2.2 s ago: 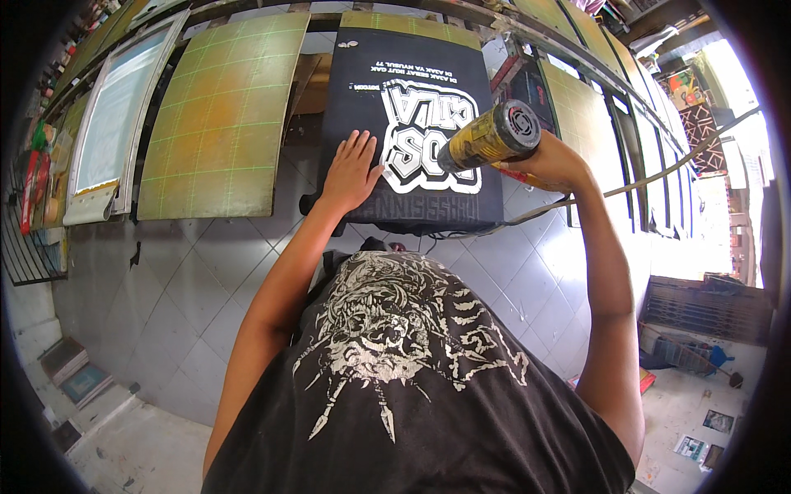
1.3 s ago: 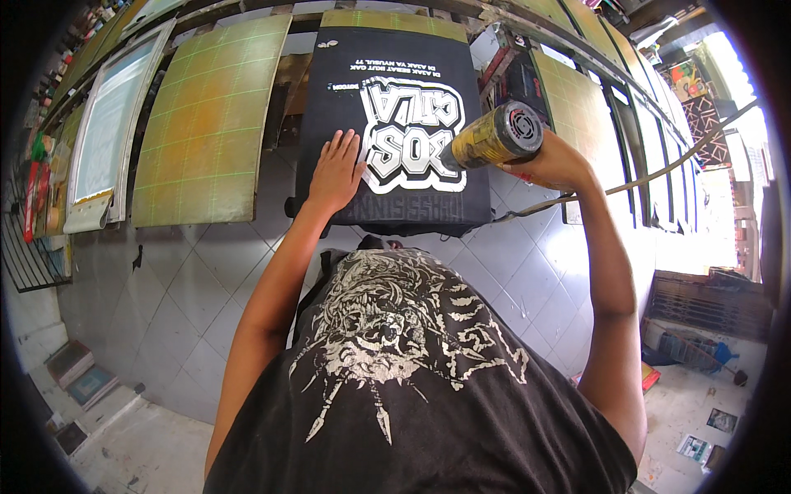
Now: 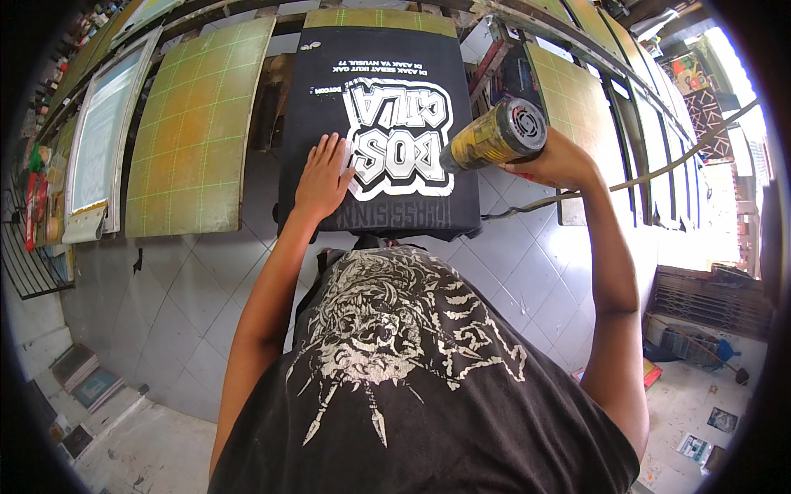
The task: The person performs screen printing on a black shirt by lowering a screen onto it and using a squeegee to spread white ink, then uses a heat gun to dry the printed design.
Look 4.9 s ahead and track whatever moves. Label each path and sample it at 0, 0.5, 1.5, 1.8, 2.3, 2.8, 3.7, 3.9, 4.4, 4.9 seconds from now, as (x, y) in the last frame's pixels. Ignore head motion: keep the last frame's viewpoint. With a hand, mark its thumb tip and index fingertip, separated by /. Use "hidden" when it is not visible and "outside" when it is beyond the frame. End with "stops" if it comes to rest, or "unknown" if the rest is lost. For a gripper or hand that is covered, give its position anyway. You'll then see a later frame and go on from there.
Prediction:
yellow and black heat gun: (499, 136) (496, 129) (496, 121) (498, 120) (485, 109) (470, 105) (435, 107) (429, 103) (417, 100) (407, 99)
left hand: (350, 168)/(340, 140) (349, 168)/(340, 140) (348, 166)/(337, 139) (347, 166)/(336, 139) (348, 166)/(337, 139) (348, 167)/(338, 139) (358, 166)/(332, 133) (358, 164)/(331, 131) (348, 159)/(325, 130) (338, 158)/(319, 130)
right hand: (510, 167)/(505, 136) (507, 162)/(501, 134) (510, 156)/(505, 124) (512, 154)/(507, 126) (497, 141)/(490, 114) (484, 134)/(476, 110) (454, 134)/(445, 111) (447, 132)/(436, 106) (435, 132)/(424, 104) (424, 131)/(414, 105)

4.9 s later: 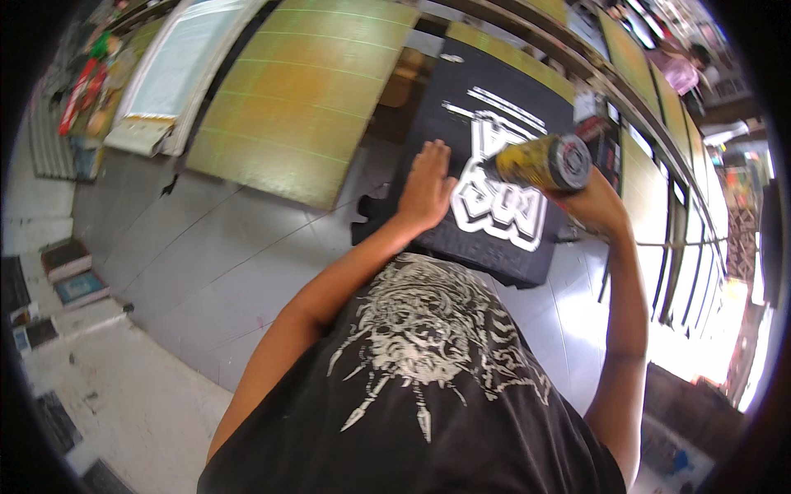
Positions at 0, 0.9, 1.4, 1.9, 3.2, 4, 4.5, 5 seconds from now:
yellow and black heat gun: (544, 163) (532, 150) (539, 140) (554, 155) (605, 181) (603, 168) (604, 168) (602, 162)
left hand: (453, 181)/(446, 148) (448, 177)/(441, 149) (464, 200)/(454, 160) (460, 194)/(453, 158) (456, 190)/(446, 152) (462, 178)/(451, 140) (460, 179)/(451, 140) unknown
right hand: (548, 198)/(546, 170) (534, 186)/(533, 161) (539, 174)/(539, 149) (558, 186)/(554, 159) (605, 208)/(605, 187) (604, 192)/(605, 170) stops

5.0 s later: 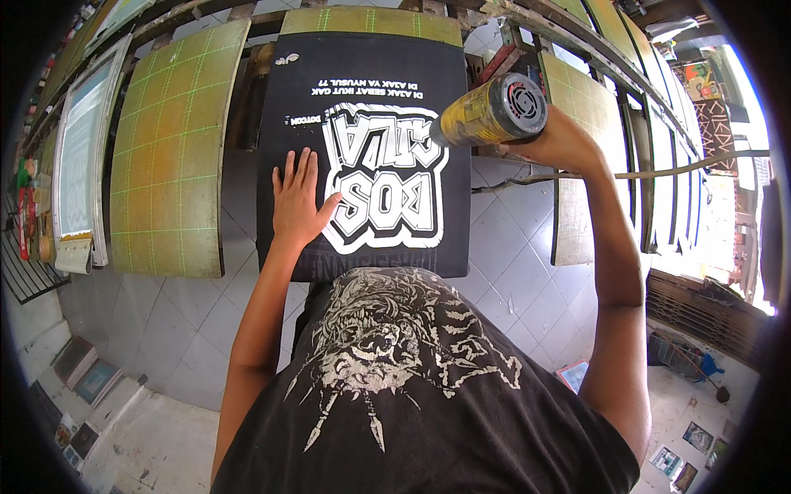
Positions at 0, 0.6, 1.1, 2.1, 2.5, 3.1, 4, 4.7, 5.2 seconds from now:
yellow and black heat gun: (496, 114) (488, 114) (478, 114) (470, 93) (473, 87) (471, 100) (475, 107) (455, 113) (447, 115)
right hand: (504, 147)/(502, 114) (497, 148)/(493, 117) (489, 150)/(485, 121) (482, 130)/(478, 96) (481, 127)/(475, 92) (483, 139)/(477, 104) (486, 143)/(480, 114) (472, 153)/(463, 119) (465, 155)/(455, 121)

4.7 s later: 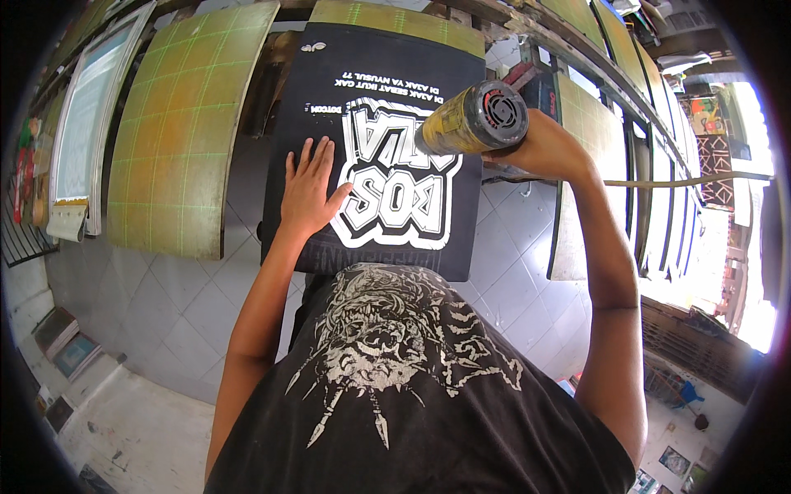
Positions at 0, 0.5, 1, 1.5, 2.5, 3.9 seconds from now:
yellow and black heat gun: (477, 121) (470, 123) (463, 121) (459, 91) (449, 85) (435, 83)
right hand: (490, 161)/(484, 128) (483, 163)/(476, 129) (474, 159)/(467, 127) (468, 128)/(463, 98) (459, 121)/(450, 91) (449, 122)/(440, 87)

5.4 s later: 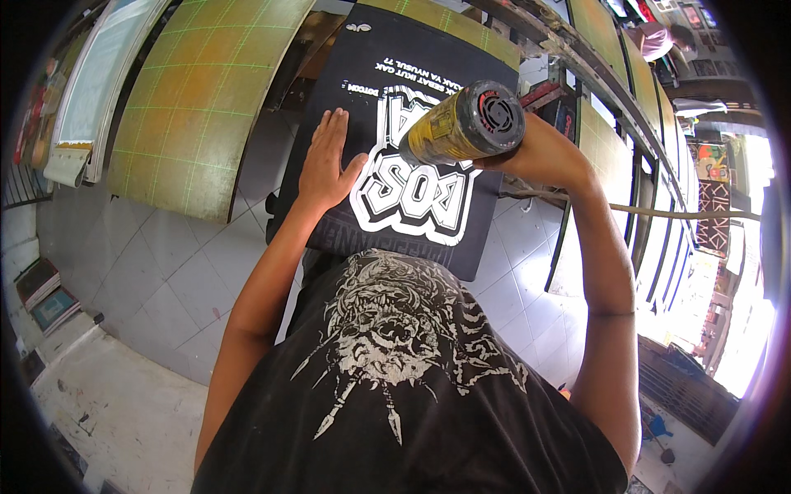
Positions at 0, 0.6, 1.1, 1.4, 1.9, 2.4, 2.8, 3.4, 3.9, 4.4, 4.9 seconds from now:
yellow and black heat gun: (467, 126) (468, 100) (468, 91) (469, 91) (466, 81) (445, 84) (446, 94) (436, 92) (436, 66) (435, 71) (445, 49)
right hand: (481, 160)/(474, 128) (477, 138)/(473, 106) (473, 130)/(470, 100) (476, 127)/(472, 97) (470, 123)/(466, 93) (455, 120)/(450, 87) (462, 127)/(452, 94) (447, 135)/(440, 104) (445, 104)/(436, 70) (447, 111)/(437, 78) (453, 85)/(446, 55)

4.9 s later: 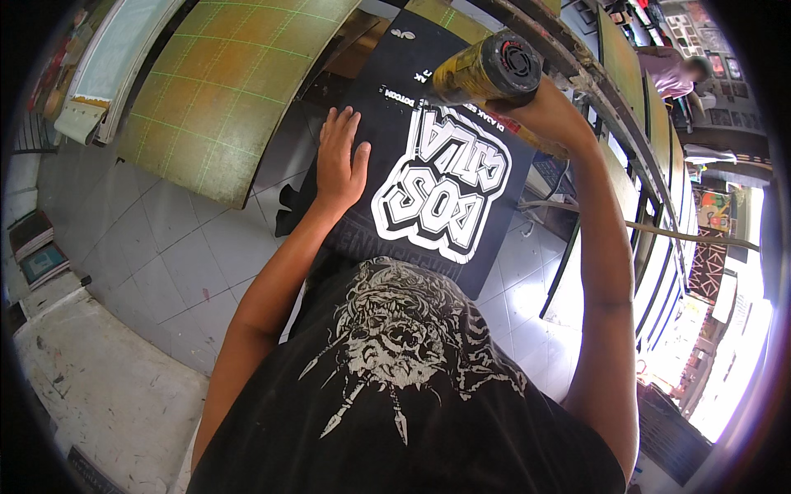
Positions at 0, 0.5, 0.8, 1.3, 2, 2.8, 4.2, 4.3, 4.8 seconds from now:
yellow and black heat gun: (489, 74) (472, 70) (459, 64) (444, 57) (497, 71) (496, 76) (525, 95) (525, 101) (533, 106)
left hand: (366, 143)/(357, 113) (352, 121)/(339, 95) (354, 122)/(339, 94) unknown
right hand: (492, 111)/(489, 80) (475, 108)/(471, 79) (459, 102)/(457, 71) (446, 93)/(442, 64) (499, 109)/(495, 78) (499, 112)/(496, 80) (526, 132)/(525, 103) (527, 134)/(526, 106) (534, 142)/(532, 112)

